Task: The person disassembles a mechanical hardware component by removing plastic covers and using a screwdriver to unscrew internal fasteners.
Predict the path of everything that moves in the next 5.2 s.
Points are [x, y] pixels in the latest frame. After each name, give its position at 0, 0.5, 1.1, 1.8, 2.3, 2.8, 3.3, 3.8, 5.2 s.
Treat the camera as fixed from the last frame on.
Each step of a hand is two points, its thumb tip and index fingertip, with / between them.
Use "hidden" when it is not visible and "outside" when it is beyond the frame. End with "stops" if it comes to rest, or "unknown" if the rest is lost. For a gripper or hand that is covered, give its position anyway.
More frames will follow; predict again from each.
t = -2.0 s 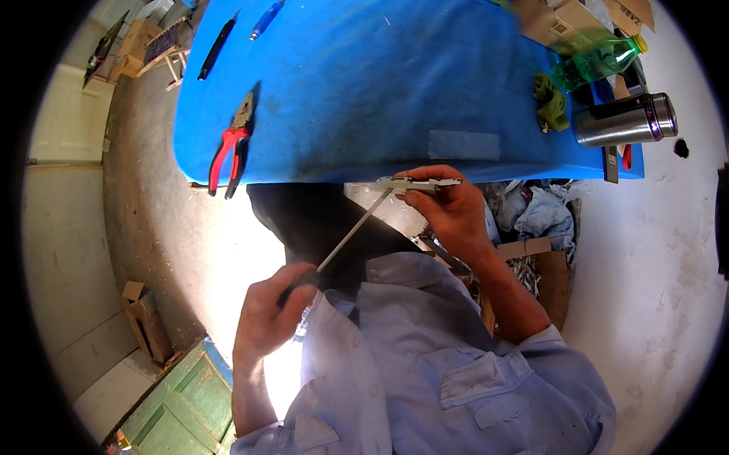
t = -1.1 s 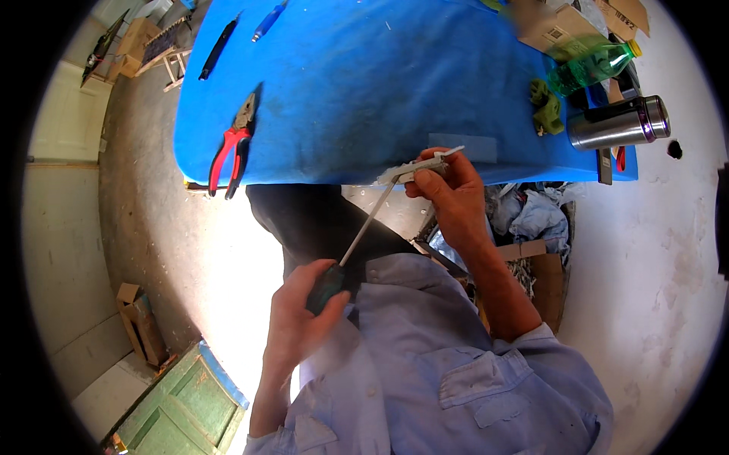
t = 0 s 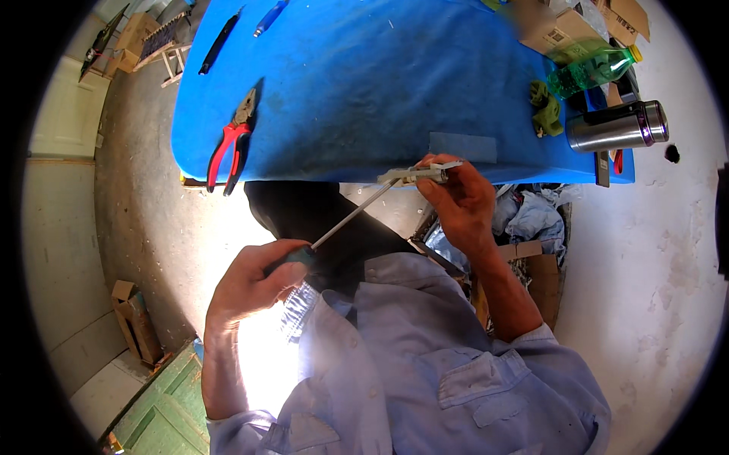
teal-handled screwdriver: [325, 238] [345, 238] [364, 241] [353, 239] [323, 224] [332, 223] [343, 253] [347, 254] [329, 238]
small metal motor: [431, 174] [429, 154] [435, 151] [422, 161] [420, 166] [434, 151] [449, 151] [447, 157] [420, 182]
thin gray plastic cover frame: [423, 168] [420, 152] [426, 146] [415, 156] [412, 159] [426, 146] [440, 149] [443, 165] [413, 183]
white plastic housing with metal shaft: [396, 175] [390, 160] [396, 146] [387, 152] [387, 151] [394, 147] [410, 159] [431, 193] [410, 216]
left hand: [305, 269]/[311, 252] [331, 281]/[320, 252] [349, 281]/[340, 254] [340, 280]/[331, 248] [301, 267]/[295, 231] [308, 267]/[302, 233] [324, 297]/[314, 265] [320, 299]/[318, 264] [319, 282]/[307, 254]
right hand: [421, 184]/[425, 164] [422, 163]/[422, 145] [427, 158]/[429, 142] [413, 170]/[419, 146] [409, 174]/[416, 151] [425, 160]/[433, 139] [445, 158]/[446, 138] [448, 165]/[431, 150] [421, 191]/[411, 171]

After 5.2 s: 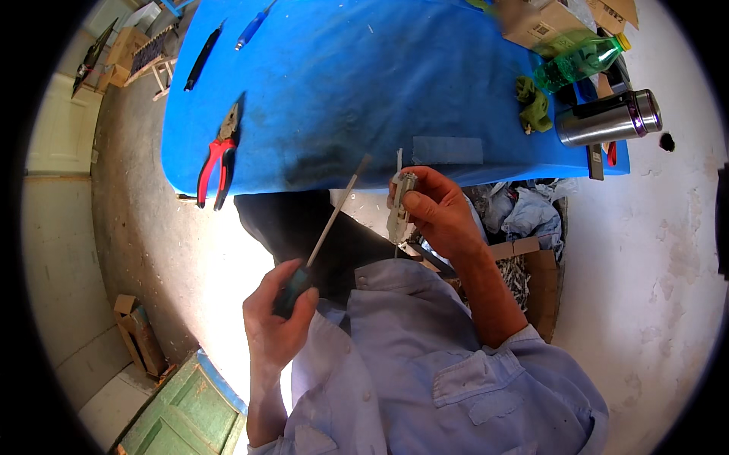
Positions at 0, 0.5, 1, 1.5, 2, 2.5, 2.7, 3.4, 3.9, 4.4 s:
teal-handled screwdriver: [317, 248] [322, 238] [288, 111] [269, 91] stops
small metal motor: [406, 188] [408, 186] [412, 181] [393, 179] [373, 195] [372, 198] [378, 200] [388, 201] [387, 204] [386, 207]
thin gray plastic cover frame: [399, 189] [403, 187] [407, 182] [386, 179] [366, 196] [365, 200] [370, 202] [350, 208] [345, 213] [346, 216]
white plastic housing with metal shaft: [398, 222] [398, 218] [400, 214] [379, 208] [362, 216] [364, 222] [366, 222] [372, 235] stops
left hand: [310, 291]/[297, 264] [317, 277]/[304, 251] [280, 151]/[269, 126] [363, 213]/[353, 188] [360, 227]/[358, 217] [367, 236]/[362, 226] [369, 236]/[365, 226] [347, 228]/[351, 224] [342, 234]/[346, 229] [343, 238]/[348, 232]
right hand: [407, 196]/[396, 177] [407, 196]/[403, 179] [411, 187]/[406, 172] [391, 185]/[387, 171] [375, 204]/[368, 186] [373, 210]/[367, 190] [372, 216]/[370, 185] [387, 212]/[373, 183] [389, 215]/[376, 186] [388, 220]/[374, 188]

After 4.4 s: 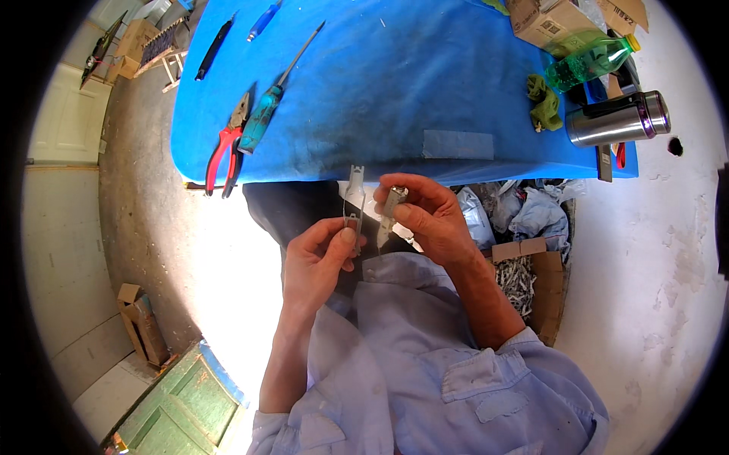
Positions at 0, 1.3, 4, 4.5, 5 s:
small metal motor: [395, 199] [398, 187] [403, 206] [389, 114] [383, 39]
thin gray plastic cover frame: [354, 207] [339, 208] hidden hidden hidden
white plastic housing with metal shaft: [385, 229] [380, 221] [387, 235] [353, 146] [355, 54]
left hand: [351, 229]/[356, 223] [327, 229]/[340, 225] unknown
right hand: [397, 212]/[384, 180] [405, 181]/[389, 173] [410, 201]/[399, 193] [390, 115]/[384, 98] [387, 47]/[377, 26]

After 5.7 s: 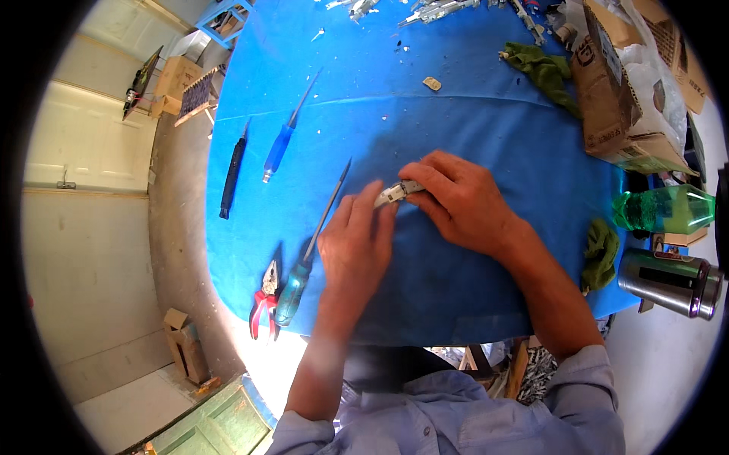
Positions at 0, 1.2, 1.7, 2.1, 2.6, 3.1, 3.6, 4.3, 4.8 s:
small metal motor: [412, 187] [416, 184] [414, 189] [410, 190] [406, 189] [402, 187] [396, 185] [398, 179] [394, 176]
white plastic housing with metal shaft: [390, 196] [391, 195] [389, 196] [389, 197] [388, 196] [385, 194] [378, 191] [378, 185] [377, 183]
left hand: [389, 207]/[379, 187] [381, 206]/[377, 190] [382, 205]/[376, 193] [383, 207]/[374, 201] [385, 204]/[376, 204] [384, 201]/[373, 211] [378, 197]/[367, 214] [379, 194]/[369, 206] [383, 193]/[370, 204]

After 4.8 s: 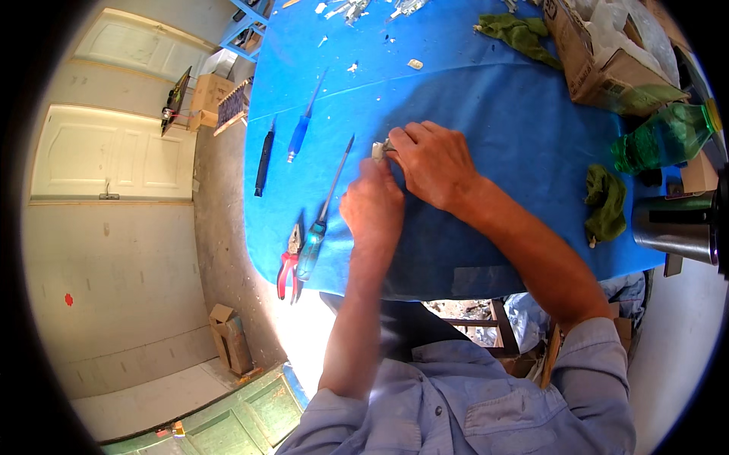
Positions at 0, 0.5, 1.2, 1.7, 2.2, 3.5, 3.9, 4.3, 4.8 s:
small metal motor: [390, 146] [391, 139] [398, 143] [394, 145] [403, 130] [404, 134] [407, 134] [375, 133] [378, 117]
white plastic housing with metal shaft: [377, 154] [379, 150] [376, 153] [379, 156] [368, 160] [369, 168] [374, 171] [319, 119] hidden
left hand: [385, 162]/[376, 173] [386, 159]/[383, 172] [384, 161]/[390, 174] [382, 161]/[393, 176] [370, 163]/[386, 174] [369, 175]/[386, 169] [374, 181]/[375, 172] [294, 139]/[302, 124] [499, 203]/[482, 168]
right hand: [398, 157]/[402, 148] [394, 148]/[395, 135] [395, 149]/[390, 139] [396, 148]/[391, 141] [398, 140]/[390, 127] [406, 143]/[391, 131] [396, 141]/[384, 132] [380, 142]/[371, 134] [384, 131]/[374, 126]

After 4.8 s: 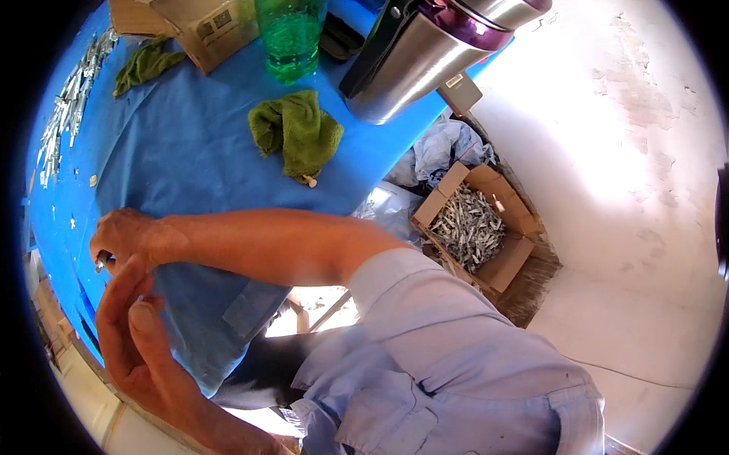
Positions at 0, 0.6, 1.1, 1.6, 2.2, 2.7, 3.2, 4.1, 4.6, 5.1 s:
small metal motor: [102, 259] [100, 249] [100, 234] [97, 211] [105, 209] [105, 200] [103, 202] [105, 232] stops
left hand: [135, 302]/[125, 270] [100, 283]/[98, 277] [102, 245]/[96, 237] [92, 258]/[89, 251] [130, 259]/[122, 248] [110, 259]/[104, 254] [103, 255]/[98, 252] [117, 250]/[108, 246] [107, 250]/[101, 239] [111, 249]/[101, 241]
right hand: [113, 265]/[107, 268] [105, 264]/[97, 251] [106, 246]/[100, 236] [99, 222]/[96, 214] [101, 199]/[98, 211] [106, 183]/[101, 205] [103, 186]/[101, 207] [102, 223]/[104, 233] stops

